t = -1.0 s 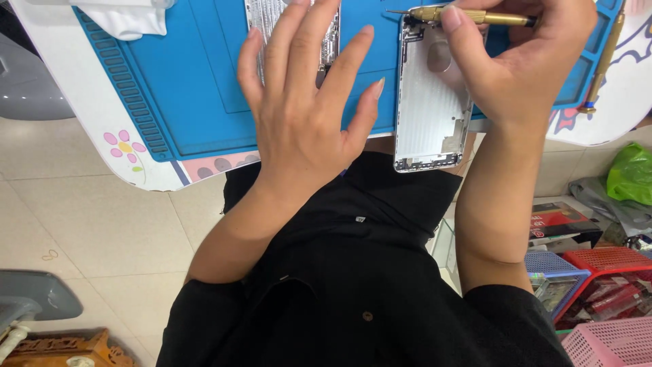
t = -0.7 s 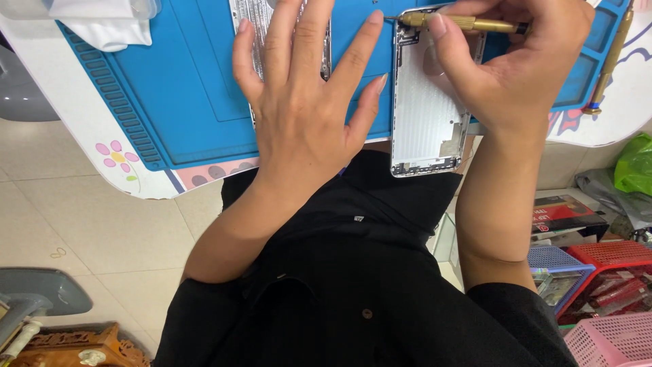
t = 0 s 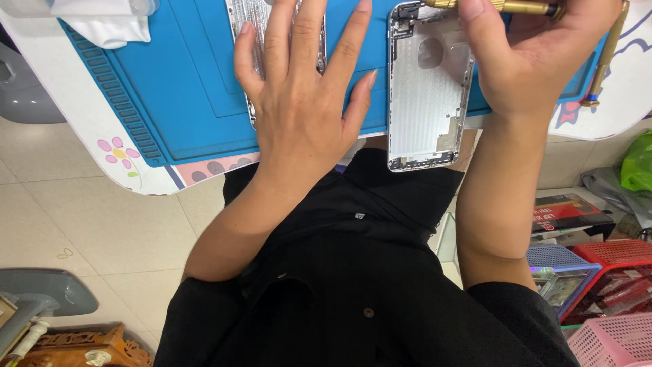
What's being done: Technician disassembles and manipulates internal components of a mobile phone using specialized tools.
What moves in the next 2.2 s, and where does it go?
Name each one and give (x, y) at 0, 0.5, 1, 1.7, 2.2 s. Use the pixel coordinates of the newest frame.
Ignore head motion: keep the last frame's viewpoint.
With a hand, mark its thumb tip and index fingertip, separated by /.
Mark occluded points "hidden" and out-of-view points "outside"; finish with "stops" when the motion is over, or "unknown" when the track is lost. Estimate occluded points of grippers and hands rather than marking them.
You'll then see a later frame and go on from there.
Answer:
gold precision screwdriver: (491, 4) (498, 8) (489, 13) (476, 21) (449, 54)
left hand: (368, 71)/(363, 6) (374, 75)/(365, 7) (404, 123)/(419, 77) (418, 145)/(427, 102) (420, 144)/(430, 96)

